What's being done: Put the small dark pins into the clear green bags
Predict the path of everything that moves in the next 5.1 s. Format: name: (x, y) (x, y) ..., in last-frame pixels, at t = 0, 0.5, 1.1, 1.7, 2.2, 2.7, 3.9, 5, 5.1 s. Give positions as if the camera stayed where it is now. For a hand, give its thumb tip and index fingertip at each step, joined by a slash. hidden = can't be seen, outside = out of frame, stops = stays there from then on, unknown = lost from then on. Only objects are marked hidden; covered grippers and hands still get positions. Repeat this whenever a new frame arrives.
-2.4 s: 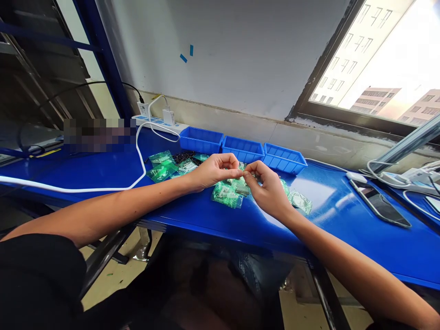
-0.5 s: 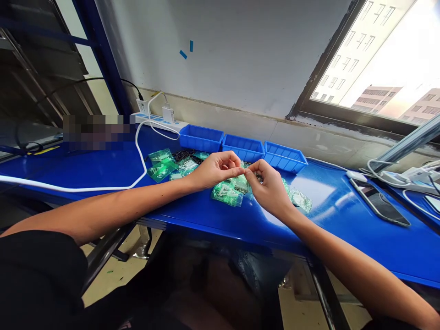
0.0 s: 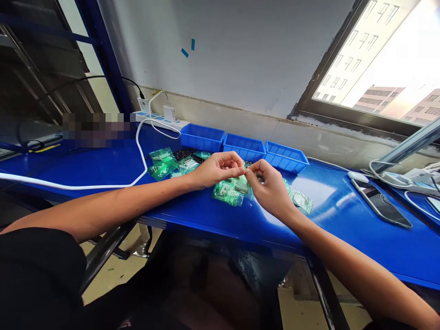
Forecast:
left hand: (249, 172)/(240, 172) (245, 176)/(235, 176) (246, 173)/(235, 174) (243, 171)/(238, 172) (240, 168)/(236, 167) (240, 170)/(234, 166) (247, 169)/(238, 165) (238, 184)/(235, 187) (240, 186)/(233, 188)

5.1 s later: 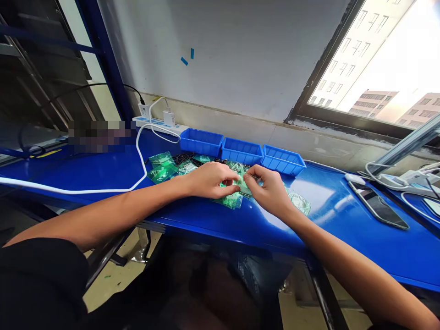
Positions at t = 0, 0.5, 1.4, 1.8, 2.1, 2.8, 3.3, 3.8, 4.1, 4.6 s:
clear green plastic bag: (243, 183) (243, 183) (243, 185) (245, 178) (245, 176) (247, 170) (252, 169) (247, 175) stops
left hand: (238, 189)/(231, 191) (240, 195)/(229, 190) (243, 198)/(230, 189) (244, 182)/(235, 188) (232, 170)/(236, 179) (235, 183)/(226, 189) (234, 177)/(232, 183) (231, 177)/(235, 176) (230, 175)/(236, 173) (229, 170)/(235, 170)
right hand: (246, 177)/(248, 186) (246, 172)/(247, 178) (244, 173)/(246, 177) (241, 174)/(246, 172) (246, 175)/(249, 175) (247, 171)/(253, 173) (246, 171)/(257, 173) (238, 180)/(239, 177) (237, 183)/(240, 181) (235, 184)/(236, 182)

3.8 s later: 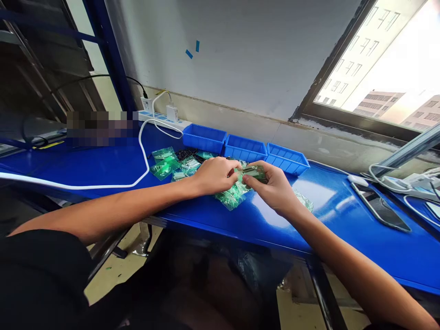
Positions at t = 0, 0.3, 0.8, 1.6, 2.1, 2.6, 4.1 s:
clear green plastic bag: (250, 172) (251, 175) (247, 174) (218, 127) hidden hidden hidden
clear green plastic bag: (188, 168) (188, 168) (188, 168) (188, 168) (188, 168) (188, 168) (243, 175)
left hand: (234, 174)/(238, 174) (233, 172)/(239, 170) (232, 167)/(238, 167) (210, 129)/(213, 129) (225, 153)/(217, 153) (191, 163)/(181, 159) (246, 182)/(232, 176)
right hand: (242, 177)/(243, 174) (241, 180)/(244, 179) (239, 182)/(240, 180) (247, 171)/(246, 164) (239, 179)/(237, 173) (233, 189)/(230, 183) (241, 184)/(249, 195)

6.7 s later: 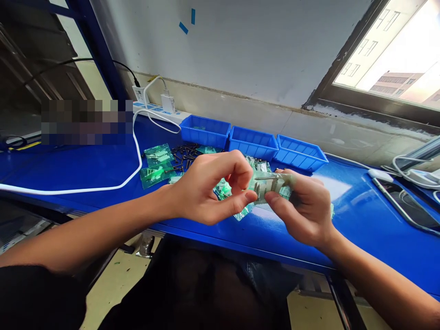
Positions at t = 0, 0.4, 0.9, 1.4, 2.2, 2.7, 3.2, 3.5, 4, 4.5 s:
clear green plastic bag: (269, 186) (263, 187) (265, 179) (266, 175) (262, 175) (257, 177) (262, 175) stops
left hand: (258, 197)/(241, 193) (252, 184)/(239, 174) (250, 184)/(236, 172) (252, 185)/(235, 178) (252, 170)/(230, 175) (256, 163)/(224, 173) (259, 167)/(228, 178) (257, 165)/(225, 176) (260, 162)/(225, 178) (261, 157)/(226, 176)
right hand: (268, 192)/(279, 208) (261, 191)/(264, 197) (263, 184)/(265, 183) (264, 181)/(264, 177) (263, 181)/(263, 178) (257, 183)/(256, 182) (260, 180)/(261, 179) stops

